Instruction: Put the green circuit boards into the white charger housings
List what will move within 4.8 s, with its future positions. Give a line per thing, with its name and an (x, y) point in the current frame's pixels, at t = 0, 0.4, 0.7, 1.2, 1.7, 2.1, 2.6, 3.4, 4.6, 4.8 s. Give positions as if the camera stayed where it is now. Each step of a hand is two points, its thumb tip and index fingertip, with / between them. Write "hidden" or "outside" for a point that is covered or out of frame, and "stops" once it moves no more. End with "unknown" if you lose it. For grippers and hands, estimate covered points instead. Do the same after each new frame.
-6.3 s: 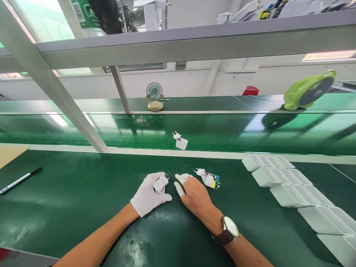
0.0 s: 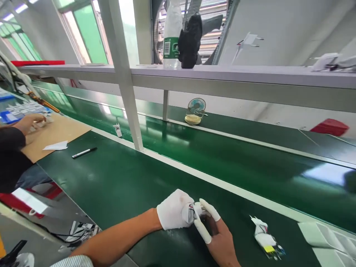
white charger housing with wired plug: (192, 213) (193, 209) (191, 207) (195, 216) (195, 215) (197, 217) (199, 220) (198, 221) (188, 208) (185, 200)
left hand: (194, 214)/(187, 214) (191, 211)/(192, 198) (190, 211)/(191, 194) (190, 218)/(188, 193) (193, 217)/(192, 196) (196, 217)/(195, 200) (196, 224)/(184, 218) (198, 232)/(184, 227) (191, 206)/(194, 197) (188, 203)/(188, 185)
right hand: (196, 216)/(198, 199) (202, 216)/(204, 198) (199, 218)/(199, 201) (198, 215)/(193, 196) (199, 216)/(196, 195) (196, 220)/(196, 201) (201, 219)/(201, 195) (203, 221)/(196, 199) (198, 215)/(198, 198) (193, 217)/(191, 200)

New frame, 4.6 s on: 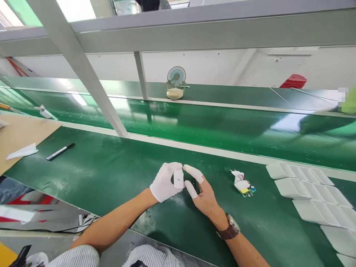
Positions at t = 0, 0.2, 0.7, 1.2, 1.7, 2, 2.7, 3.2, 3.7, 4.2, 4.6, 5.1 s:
white charger housing with wired plug: (179, 179) (175, 173) (174, 173) (163, 162) (172, 165) (172, 171) (174, 176) (173, 177) (173, 178) stops
black metal tweezers: hidden hidden (193, 193) (191, 186) (219, 163) (212, 168) (196, 184) (196, 187) (194, 187) stops
left hand: (181, 176)/(183, 168) (178, 174)/(176, 159) (177, 174)/(176, 160) (172, 165)/(164, 153) (181, 168)/(175, 156) (179, 172)/(176, 161) (179, 175)/(178, 166) (179, 176)/(177, 166) (178, 176)/(178, 167) stops
right hand: (187, 182)/(186, 168) (183, 185)/(179, 172) (188, 184)/(180, 173) (199, 183)/(190, 181) (209, 163)/(208, 155) (204, 167)/(198, 166) (189, 184)/(186, 177) (186, 187)/(184, 181) (186, 187)/(184, 182) (186, 186)/(184, 182) (185, 186)/(181, 181) (185, 183)/(180, 179)

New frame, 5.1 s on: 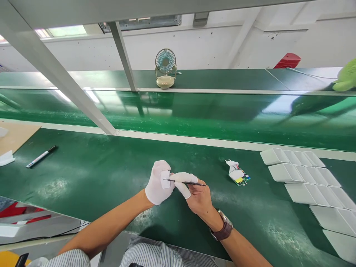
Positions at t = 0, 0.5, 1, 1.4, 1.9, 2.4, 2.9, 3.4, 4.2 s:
white charger housing with wired plug: (166, 177) (167, 177) (162, 173) (161, 171) (158, 163) (170, 171) (173, 174) (173, 174) (181, 182)
black metal tweezers: (185, 182) (186, 179) (197, 174) (187, 170) (181, 177) (183, 179) stops
right hand: (177, 180)/(171, 177) (176, 178)/(171, 177) (187, 171)/(185, 167) (185, 167)/(178, 160) (188, 170)/(177, 158) (175, 178)/(175, 159) (174, 181)/(173, 158) (173, 181)/(173, 158) (187, 178)/(175, 166)

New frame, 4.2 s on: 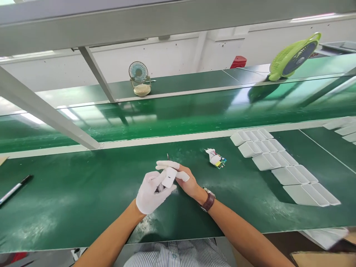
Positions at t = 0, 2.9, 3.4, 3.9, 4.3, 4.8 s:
white charger housing with wired plug: (169, 177) hidden (149, 159) (157, 162) (163, 167) (163, 167)

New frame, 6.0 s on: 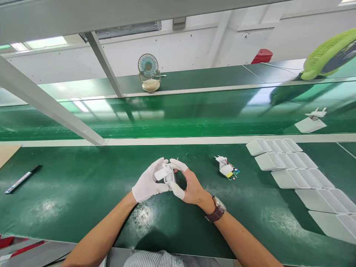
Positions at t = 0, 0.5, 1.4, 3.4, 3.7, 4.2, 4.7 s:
white charger housing with wired plug: (165, 174) (160, 184) (161, 181) (168, 187) (167, 186) (163, 183) (158, 178)
white charger housing with wired plug: (311, 123) (311, 123) (311, 123) hidden (236, 145) (243, 163) (238, 160)
left hand: (170, 186)/(166, 160) (167, 178)/(162, 173) (160, 176)/(159, 166) (165, 183)/(168, 178) (164, 183)/(167, 176) (163, 180)/(163, 171) (159, 174)/(158, 164)
right hand: (172, 181)/(170, 160) (160, 193)/(157, 173) (161, 193)/(159, 177) unknown

